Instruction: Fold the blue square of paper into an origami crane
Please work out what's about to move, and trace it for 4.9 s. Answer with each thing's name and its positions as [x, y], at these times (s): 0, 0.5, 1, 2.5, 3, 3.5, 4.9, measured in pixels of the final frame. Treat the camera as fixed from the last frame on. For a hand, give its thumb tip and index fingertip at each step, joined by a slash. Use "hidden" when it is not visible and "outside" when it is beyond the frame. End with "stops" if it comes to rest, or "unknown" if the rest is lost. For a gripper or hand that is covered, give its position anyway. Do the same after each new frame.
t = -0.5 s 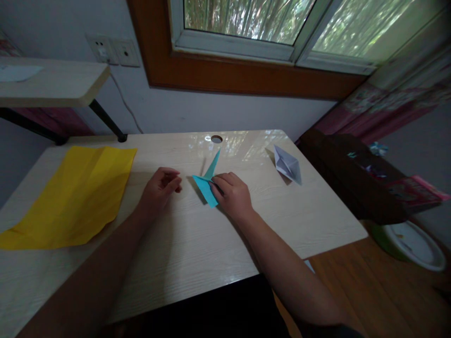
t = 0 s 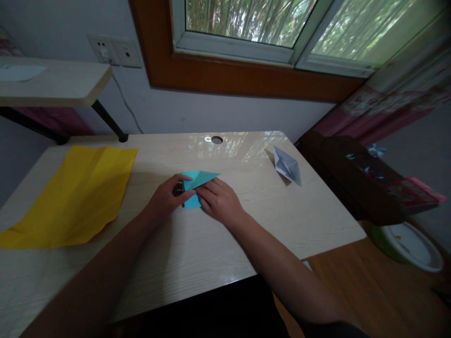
blue origami paper: [195, 187] [193, 194] [194, 197] [198, 205] [196, 214] [196, 215] [198, 198]
left hand: [194, 193]/[191, 182] [187, 187]/[189, 183] [190, 188]/[185, 181] [196, 195]/[195, 196] [193, 190]/[192, 193] [188, 182]/[184, 190] [193, 190]/[189, 194]
right hand: [199, 197]/[192, 191] [211, 185]/[211, 177] [204, 189]/[205, 189] [202, 192]/[202, 181] [195, 205]/[197, 189] [193, 212]/[196, 193] [201, 189]/[205, 190]

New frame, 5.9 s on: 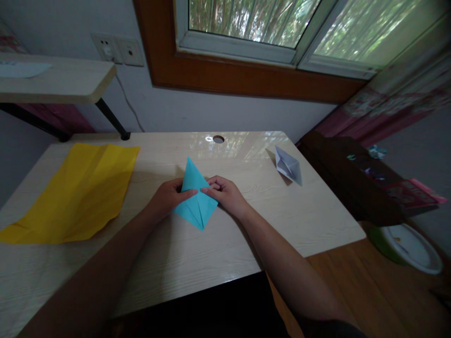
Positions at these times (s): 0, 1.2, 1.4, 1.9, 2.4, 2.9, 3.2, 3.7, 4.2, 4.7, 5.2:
blue origami paper: [196, 197] [184, 179] [182, 178] [184, 177] [189, 179] [197, 198] [197, 196] [197, 195] [191, 186] [186, 180] [183, 177]
left hand: [198, 192]/[196, 188] [176, 172]/[176, 171] [174, 169]/[174, 170] [179, 172]/[177, 170] [187, 176]/[187, 175] [194, 184]/[194, 178] [197, 190]/[189, 169] [198, 191]/[190, 170] [191, 181]/[185, 174] [181, 174]/[174, 173] [178, 172]/[170, 173]
right hand: [202, 191]/[205, 189] [200, 197]/[208, 165] [201, 197]/[207, 166] [201, 196]/[207, 167] [200, 195]/[210, 163] [206, 190]/[211, 172] [206, 188]/[212, 173] [203, 189]/[210, 177] [197, 201]/[204, 175] [196, 204]/[202, 171] [196, 201]/[204, 169]

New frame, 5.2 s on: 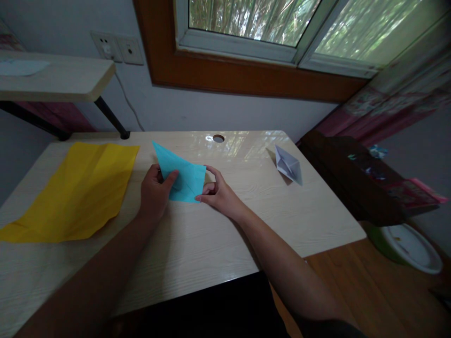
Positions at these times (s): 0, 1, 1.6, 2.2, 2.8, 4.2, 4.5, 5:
blue origami paper: [183, 177] [183, 175] [184, 177] [184, 179] [184, 178] [184, 178] [184, 178] [187, 194]
left hand: [177, 171]/[170, 173] [165, 165]/[159, 167] [165, 164]/[159, 167] [153, 159]/[152, 162] [147, 159]/[148, 163] [147, 159]/[150, 162] [148, 158]/[151, 163] [165, 165]/[168, 170]
right hand: [196, 200]/[204, 168] [203, 188]/[204, 184] [206, 189]/[207, 189] [205, 192]/[208, 192] [205, 190]/[207, 188] [207, 189]/[211, 183] [207, 189]/[211, 184] [203, 195]/[208, 196]

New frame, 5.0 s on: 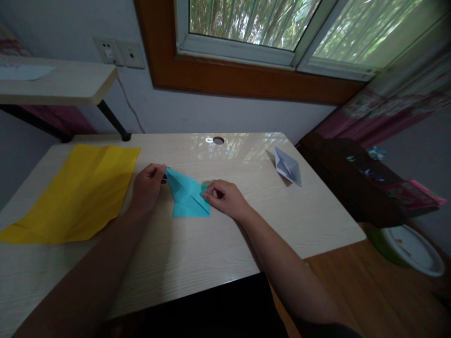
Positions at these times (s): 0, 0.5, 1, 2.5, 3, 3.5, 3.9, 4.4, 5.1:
left hand: [166, 167]/[169, 171] [180, 181]/[187, 177] [191, 196]/[199, 184] [182, 184]/[183, 172] [185, 187]/[182, 171] [185, 187]/[180, 171] [184, 185]/[179, 170] [176, 180]/[177, 172] [175, 181]/[175, 173]
right hand: [203, 197]/[208, 197] [199, 203]/[200, 199] [199, 200]/[198, 194] [199, 208]/[193, 198] [198, 213]/[191, 198] [200, 206]/[192, 199] [199, 214]/[193, 200] stops

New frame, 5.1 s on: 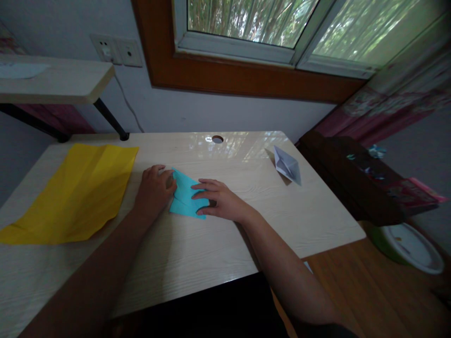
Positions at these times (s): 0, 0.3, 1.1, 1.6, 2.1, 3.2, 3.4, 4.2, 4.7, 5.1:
blue origami paper: [185, 195] [189, 195] [195, 193] [193, 193] stops
left hand: [174, 180]/[174, 173] [177, 182]/[177, 178] [187, 192]/[187, 187] [186, 189]/[190, 182] [184, 188]/[190, 179] [186, 190]/[188, 185] [186, 189]/[188, 183] [183, 186]/[190, 176] [188, 194]/[188, 176] [190, 195]/[188, 175]
right hand: [199, 214]/[193, 201] [198, 206]/[195, 191] [205, 196]/[199, 184] [204, 198]/[197, 189] [200, 203]/[192, 192] [202, 199]/[195, 191] [200, 203]/[194, 192] [198, 208]/[190, 195] [203, 199]/[193, 194] [200, 203]/[193, 197]

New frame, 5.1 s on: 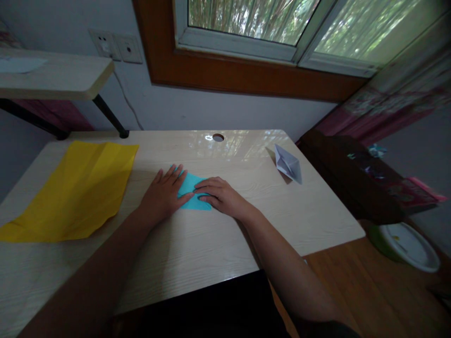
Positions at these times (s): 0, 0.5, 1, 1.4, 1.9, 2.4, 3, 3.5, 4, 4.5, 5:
blue origami paper: [190, 190] [190, 190] [189, 189] [188, 189] [188, 187] [194, 177] [196, 178] stops
left hand: [190, 193]/[188, 173] [183, 184]/[187, 171] [177, 179]/[176, 166] [175, 175]/[174, 164] [167, 167]/[163, 152] [178, 175]/[184, 165] [188, 189]/[198, 182] [191, 196]/[200, 186] [192, 198]/[201, 186] [194, 203]/[199, 185] [193, 196]/[196, 184]
right hand: [201, 201]/[194, 195] [201, 205]/[200, 202] [201, 206]/[200, 203] [202, 206]/[200, 203] [201, 207]/[200, 203] [205, 192]/[199, 191] [208, 190]/[202, 187] [219, 183]/[208, 179] [217, 181]/[211, 171] [212, 181]/[209, 170] [210, 183]/[205, 175]

